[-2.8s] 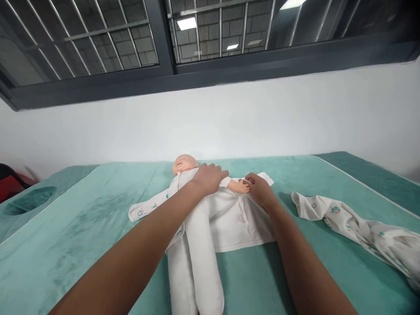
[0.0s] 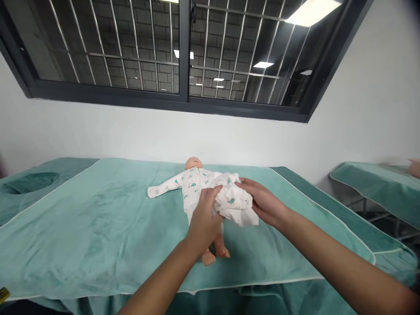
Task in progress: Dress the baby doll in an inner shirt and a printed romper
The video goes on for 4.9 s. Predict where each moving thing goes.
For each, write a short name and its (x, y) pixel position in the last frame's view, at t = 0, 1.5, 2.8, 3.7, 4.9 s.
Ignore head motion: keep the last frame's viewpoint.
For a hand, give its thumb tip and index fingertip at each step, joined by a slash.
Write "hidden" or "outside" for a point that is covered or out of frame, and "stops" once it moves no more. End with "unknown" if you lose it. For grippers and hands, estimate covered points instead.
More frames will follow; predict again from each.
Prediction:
white printed romper pants: (233, 200) (192, 233) (217, 279) (213, 249) (215, 243)
left hand: (222, 209)/(223, 187) (176, 177)/(183, 163) (221, 250)/(222, 255) (210, 200)/(208, 205) (217, 193)/(214, 195)
right hand: (235, 183)/(230, 184) (229, 236)/(230, 240) unknown

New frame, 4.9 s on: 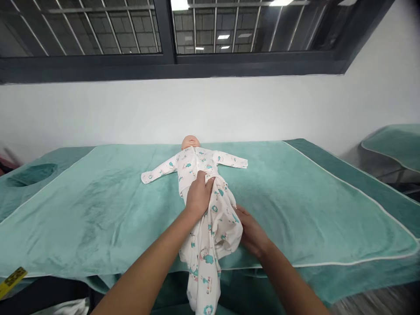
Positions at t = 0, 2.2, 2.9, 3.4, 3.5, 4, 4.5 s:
white printed romper pants: (211, 232) (219, 223) (220, 220) (230, 231) (226, 230) (219, 223) (217, 220)
left hand: (212, 177)/(209, 179) (164, 178)/(161, 174) (200, 170)/(198, 179) (221, 214)/(212, 212) (210, 207)/(202, 204) (211, 177)/(207, 172) (204, 179)/(204, 181)
right hand: (231, 205)/(223, 206) (238, 159)/(239, 162) (224, 188)/(224, 184) (229, 178)/(232, 177) (227, 178)/(229, 178) (216, 186)/(209, 182) (209, 177)/(209, 177)

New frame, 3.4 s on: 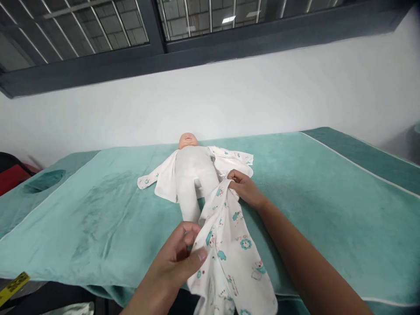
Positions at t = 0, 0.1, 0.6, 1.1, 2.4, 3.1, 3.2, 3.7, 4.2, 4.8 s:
white printed romper pants: (228, 252) (224, 250) (213, 246) (210, 242) (216, 240) (219, 265) (218, 263) (215, 256) (201, 246) (209, 259)
left hand: (207, 243)/(200, 235) (196, 230)/(190, 222) (199, 188)/(196, 181) (191, 191)/(194, 193) (186, 197)/(196, 195) (184, 265)/(189, 260) (181, 261)/(186, 257) (175, 237)/(178, 241) (177, 201)/(177, 205) (174, 247)/(177, 226)
right hand: (229, 184)/(233, 183) (227, 184)/(230, 183) (207, 200)/(200, 193) (196, 189)/(199, 187) (195, 204)/(188, 199) (195, 245)/(204, 236) (194, 242)/(203, 235) (189, 238)/(197, 234) (191, 234)/(193, 227) (194, 248)/(193, 235)

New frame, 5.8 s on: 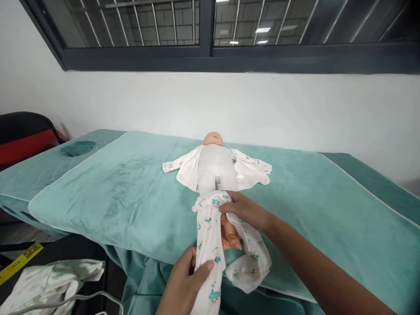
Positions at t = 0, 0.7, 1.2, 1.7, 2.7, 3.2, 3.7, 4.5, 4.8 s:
white printed romper pants: (220, 241) (227, 251) (229, 257) (228, 251) (224, 234) (220, 229) stops
left hand: (212, 260)/(210, 262) (220, 250)/(217, 251) (223, 248)/(212, 240) (210, 218)/(209, 216) (194, 179)/(194, 179) (205, 180)/(207, 179) unknown
right hand: (219, 209)/(218, 212) (235, 210)/(228, 212) (222, 230)/(224, 222) (219, 221)/(226, 217) (221, 191)/(219, 188) (214, 187)/(217, 195) (218, 201)/(211, 196) (217, 175)/(215, 175) (213, 174)/(214, 161)

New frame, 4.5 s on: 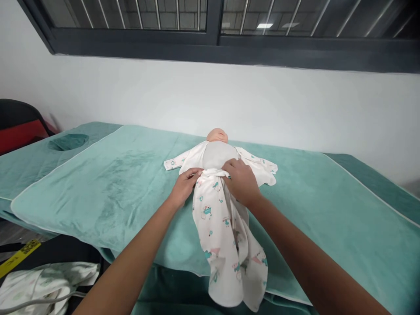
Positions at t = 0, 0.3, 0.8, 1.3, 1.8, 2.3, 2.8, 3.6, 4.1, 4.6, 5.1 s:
white printed romper pants: (226, 232) (226, 232) (226, 222) (226, 220) (226, 220) (227, 221) (224, 212) (224, 208) (233, 213) (237, 220) (229, 227)
left hand: (203, 174)/(206, 173) (203, 168)/(201, 172) (205, 160)/(204, 164) (203, 162)/(203, 165) (204, 163)/(205, 166) (203, 163)/(203, 164) (201, 160)/(201, 162) (202, 170)/(200, 164) (209, 190)/(212, 189) (246, 244)/(248, 256) (224, 256)/(231, 256)
right hand: (224, 176)/(222, 176) (219, 174)/(220, 160) (228, 163)/(224, 161) (239, 172)/(241, 173) (238, 192)/(242, 193) (243, 177)/(244, 179) (239, 161)/(243, 163) (254, 239)/(249, 228) (308, 270)/(303, 274) (301, 307)/(299, 313) outside

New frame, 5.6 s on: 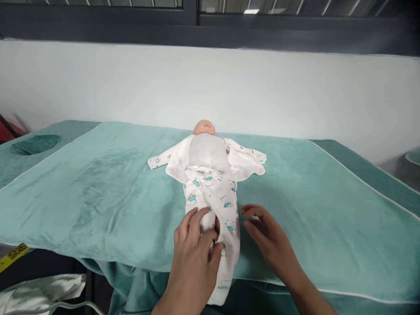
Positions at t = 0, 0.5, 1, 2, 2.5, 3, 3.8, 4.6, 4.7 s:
white printed romper pants: (214, 220) (217, 220) (214, 217) (213, 192) (212, 191) (214, 190) stops
left hand: (213, 241)/(220, 238) (201, 210)/(206, 204) (197, 167)/(199, 164) (193, 137)/(192, 140) (194, 140)/(194, 143) (196, 137)/(195, 138) (190, 167)/(194, 166) (197, 164)/(198, 162) (197, 164)/(198, 160)
right hand: (247, 221)/(246, 220) (232, 173)/(231, 175) (229, 172)/(235, 175) (223, 144)/(226, 146) (220, 144)/(219, 144) (223, 142)/(226, 142) (227, 161)/(224, 159) unknown

